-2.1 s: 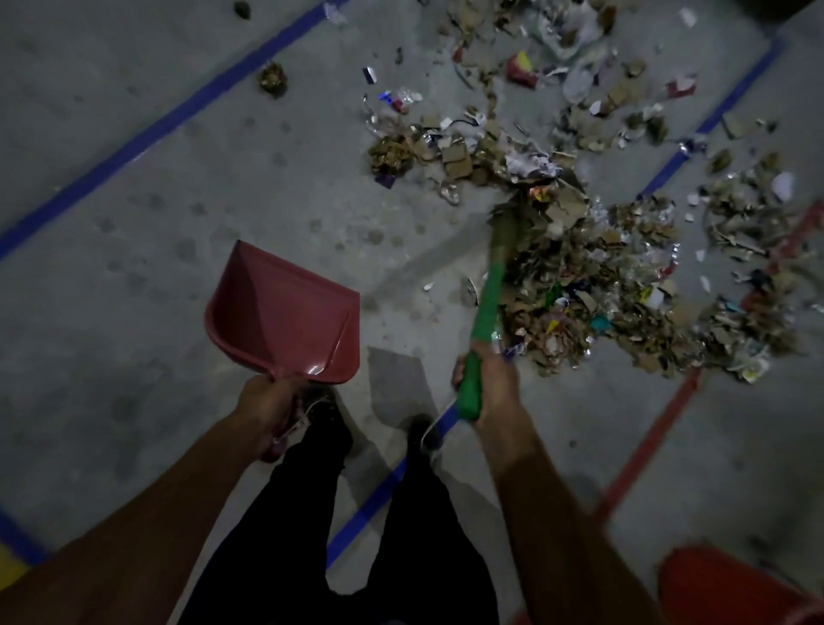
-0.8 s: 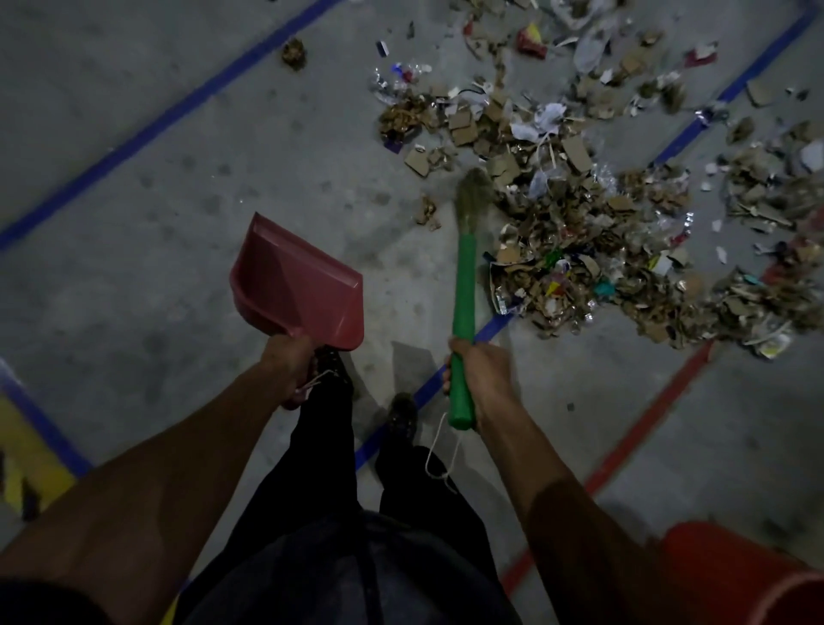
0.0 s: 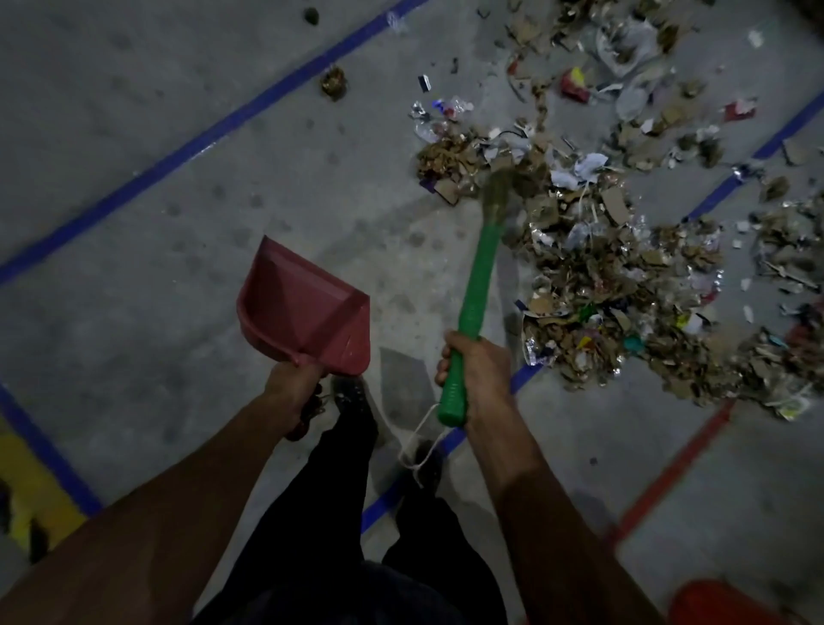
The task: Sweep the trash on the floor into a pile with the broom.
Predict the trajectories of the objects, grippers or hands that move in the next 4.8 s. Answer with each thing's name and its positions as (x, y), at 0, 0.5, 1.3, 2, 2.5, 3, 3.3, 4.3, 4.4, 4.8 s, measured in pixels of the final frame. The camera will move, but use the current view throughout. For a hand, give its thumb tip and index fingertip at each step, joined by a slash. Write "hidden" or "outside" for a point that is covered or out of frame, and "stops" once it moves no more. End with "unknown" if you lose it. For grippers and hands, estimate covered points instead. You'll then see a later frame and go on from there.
red dustpan: (305, 312) (263, 275) (163, 192) outside outside outside outside outside outside outside
green-handled broom: (479, 283) (454, 218) (425, 166) (349, 1) outside outside outside outside outside outside
cardboard, paper and wrapper scraps: (615, 251) (561, 221) (537, 142) outside outside outside outside stops
left hand: (329, 368)/(324, 376) (289, 327)/(284, 336) (200, 246)/(200, 255) (187, 73)/(179, 74) outside outside outside outside outside outside
right hand: (441, 338)/(446, 342) (436, 260)/(442, 258) (400, 215)/(402, 214) (330, 60)/(332, 58) (339, 6)/(338, 1) (351, 8)/outside outside outside outside outside

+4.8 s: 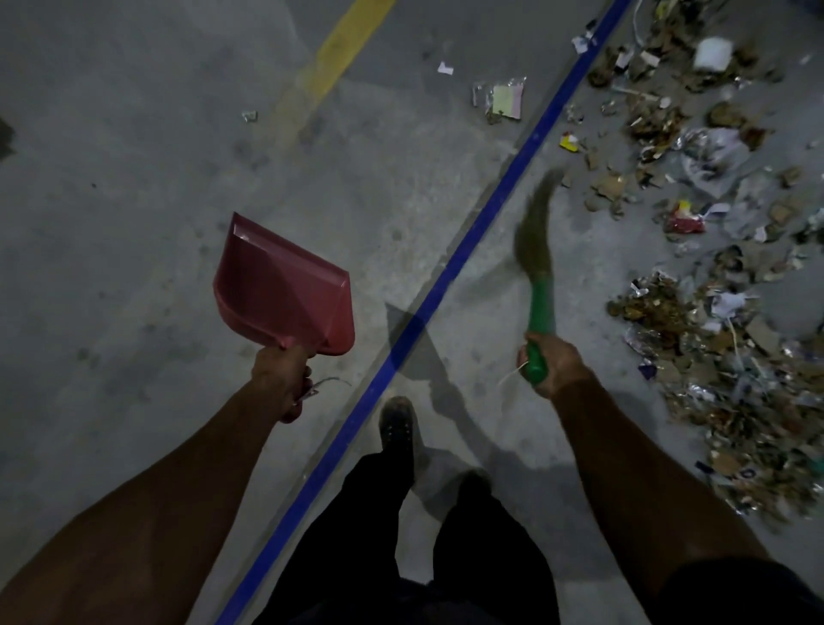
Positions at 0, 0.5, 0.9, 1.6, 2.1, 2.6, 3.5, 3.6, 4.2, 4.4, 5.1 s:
red dustpan: (283, 290) (243, 219) (270, 78) outside outside outside outside outside outside outside outside
green-handled broom: (541, 283) (396, 169) (501, 64) (316, 2) (261, 26) outside outside outside outside outside outside
cardboard, paper and wrapper scraps: (727, 329) (727, 329) (675, 142) (571, 152) (571, 152) (571, 152) (571, 152) (571, 152) (793, 3) outside outside
left hand: (314, 348)/(308, 355) (280, 275)/(275, 284) (294, 139)/(288, 140) (188, 41)/(181, 48) (143, 16)/(132, 24) outside outside outside outside outside outside
right hand: (523, 339)/(531, 342) (408, 255)/(411, 248) (472, 119)/(477, 118) (309, 88)/(312, 84) (272, 107)/(268, 96) (269, 88)/(273, 79) (349, 8)/(353, 7) outside/(387, 4) outside (674, 1)/outside (652, 17)/(646, 36)

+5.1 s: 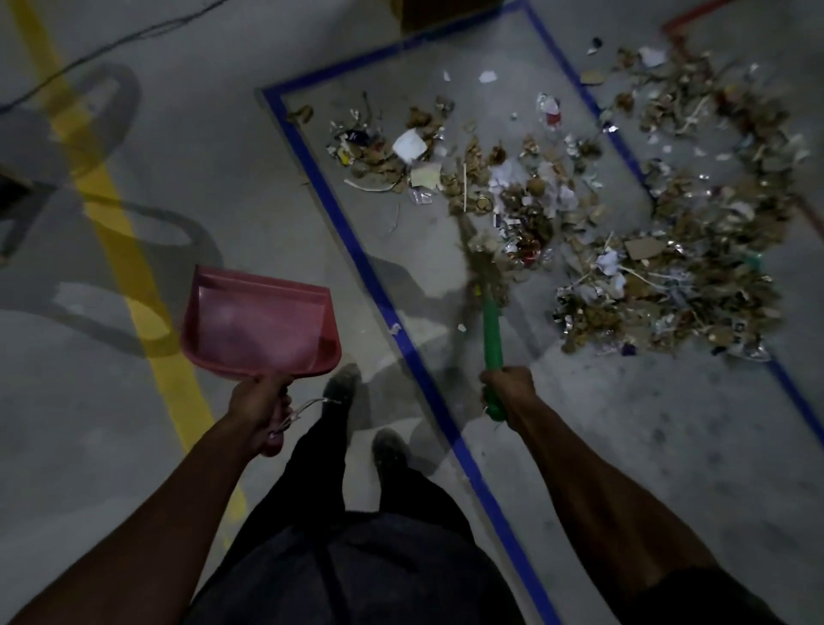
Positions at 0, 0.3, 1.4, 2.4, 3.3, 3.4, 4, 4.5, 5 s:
red dustpan: (260, 326) (275, 291) (465, 234) (552, 226) (550, 231) (546, 230) (524, 227) (404, 176) (310, 134)
green-handled broom: (491, 316) (400, 344) (605, 282) (649, 286) (613, 335) (627, 327) (684, 218) (505, 164) (456, 127)
cardboard, paper and wrapper scraps: (637, 245) (620, 217) (740, 202) (821, 191) (774, 208) (774, 208) (795, 181) (686, 147) (563, 120)
left hand: (291, 378)/(283, 387) (286, 345)/(272, 353) (458, 288)/(459, 288) (552, 276)/(554, 282) (554, 278)/(554, 284) (549, 278)/(551, 283) (530, 277)/(532, 278) (434, 226)/(427, 234) (329, 184)/(329, 187)
right hand: (482, 379)/(487, 381) (428, 434)/(429, 429) (615, 338)/(613, 341) (666, 355)/(665, 342) (658, 404)/(648, 398) (659, 393)/(654, 391) (651, 268)/(653, 269) (503, 239)/(503, 230) (440, 169)/(443, 173)

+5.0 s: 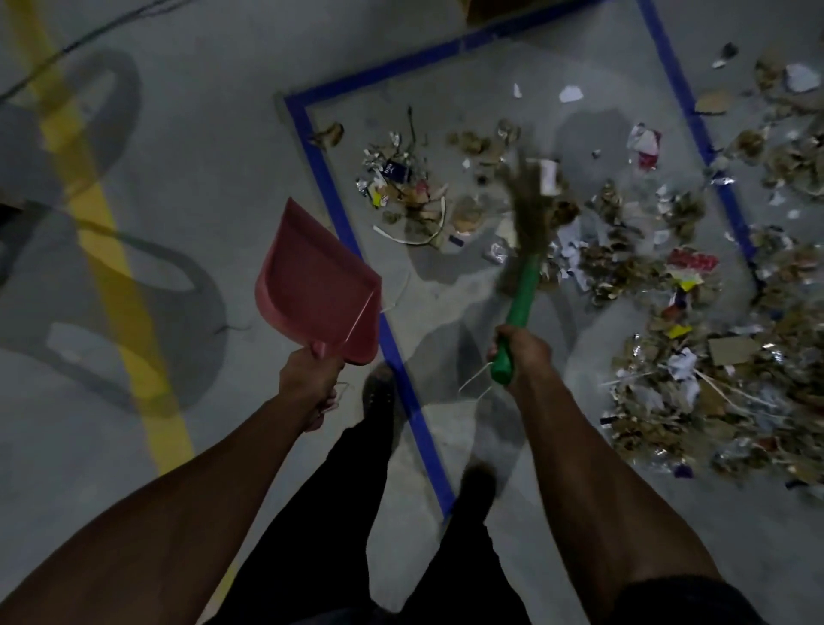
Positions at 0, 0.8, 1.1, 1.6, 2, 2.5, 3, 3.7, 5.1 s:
red dustpan: (318, 287) (242, 276) (245, 272) (247, 266) (249, 274) (217, 283) (224, 285) (293, 292) (648, 242)
green-handled broom: (528, 277) (346, 202) (486, 213) (383, 255) (452, 263) (319, 295) (481, 272) (516, 343) outside
cardboard, paper and wrapper scraps: (695, 316) (586, 269) (612, 271) (668, 291) (664, 302) (647, 320) (672, 326) (786, 334) outside
left hand: (338, 362)/(336, 370) (269, 344)/(266, 352) (269, 340)/(268, 346) (268, 336)/(265, 347) (272, 344)/(267, 354) (252, 349)/(243, 363) (262, 354)/(256, 366) (323, 365)/(319, 369) (647, 313)/(659, 317)
right hand: (495, 335)/(498, 336) (335, 271)/(340, 273) (457, 259)/(456, 263) (366, 344)/(369, 332) (426, 332)/(427, 336) (342, 387)/(344, 380) (460, 353)/(462, 356) (516, 428)/(520, 432) (816, 286)/outside

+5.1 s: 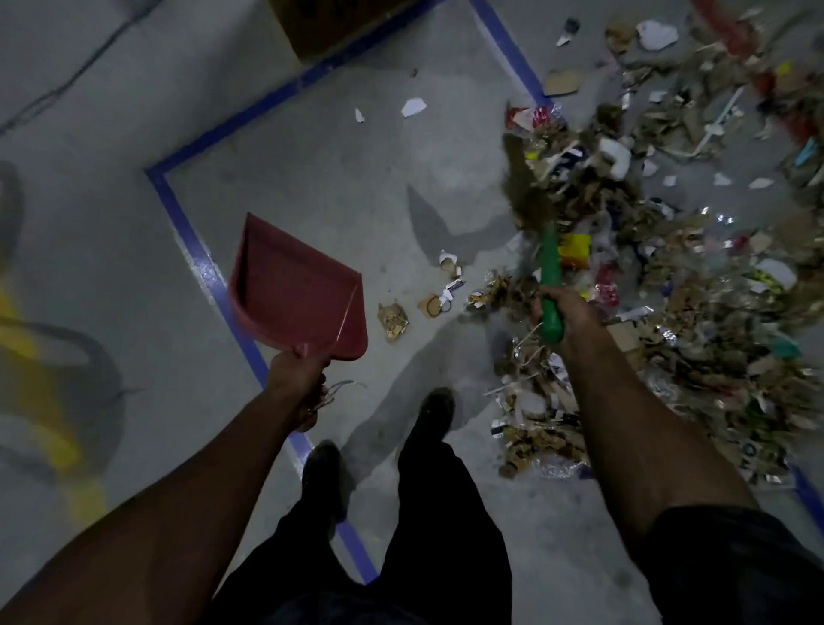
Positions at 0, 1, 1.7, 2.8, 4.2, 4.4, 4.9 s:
red dustpan: (299, 292) (257, 374) (224, 425) (282, 454) (532, 502) (509, 542) outside
green-handled broom: (548, 242) (534, 365) (398, 464) (440, 513) (791, 435) (807, 499) outside
cardboard, paper and wrapper scraps: (657, 277) (692, 338) (613, 427) (691, 464) outside outside outside
left hand: (326, 359)/(317, 367) (286, 442)/(278, 450) (246, 496)/(239, 497) (307, 523)/(295, 534) (567, 561)/(571, 579) (551, 601)/(547, 610) outside
right hand: (540, 292)/(540, 297) (519, 443)/(524, 446) (417, 561)/(424, 555) (460, 617)/(466, 618) (786, 510)/(793, 518) (805, 587)/(799, 583) outside

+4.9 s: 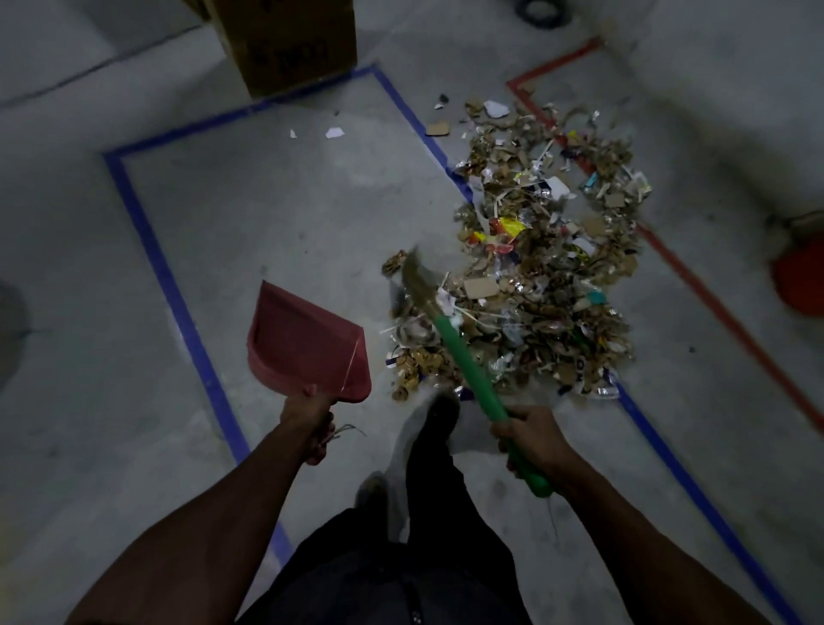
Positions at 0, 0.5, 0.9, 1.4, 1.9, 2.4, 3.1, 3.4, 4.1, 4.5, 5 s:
red dustpan: (308, 347) (318, 390) (315, 395) (303, 388) (363, 375) (435, 342) (413, 394) (399, 432) (369, 516) (376, 510) (346, 502)
green-handled broom: (466, 363) (444, 418) (426, 425) (435, 404) (497, 360) (548, 292) (521, 357) (548, 361) (549, 445) (560, 466) (575, 427)
cardboard, paper and wrapper scraps: (534, 264) (541, 291) (539, 287) (537, 283) (597, 254) (631, 229) (654, 237) (650, 279) (643, 352) (647, 357) (668, 368)
left hand: (341, 401)/(318, 405) (349, 446)/(332, 452) (347, 448)/(336, 453) (335, 451)/(323, 456) (399, 427)/(393, 433) (469, 386)/(469, 393) (457, 436)/(458, 444) (448, 479)/(443, 488) (415, 563)/(415, 585) (422, 562)/(420, 582) (395, 552)/(390, 568)
right hand: (497, 432)/(493, 423) (480, 488)/(481, 484) (460, 504)/(460, 497) (458, 479)/(457, 473) (526, 415)/(528, 418) (566, 332)/(566, 334) (563, 416)/(562, 418) (577, 422)/(578, 417) (593, 518)/(589, 510) (618, 533)/(623, 531) (613, 474)/(619, 484)

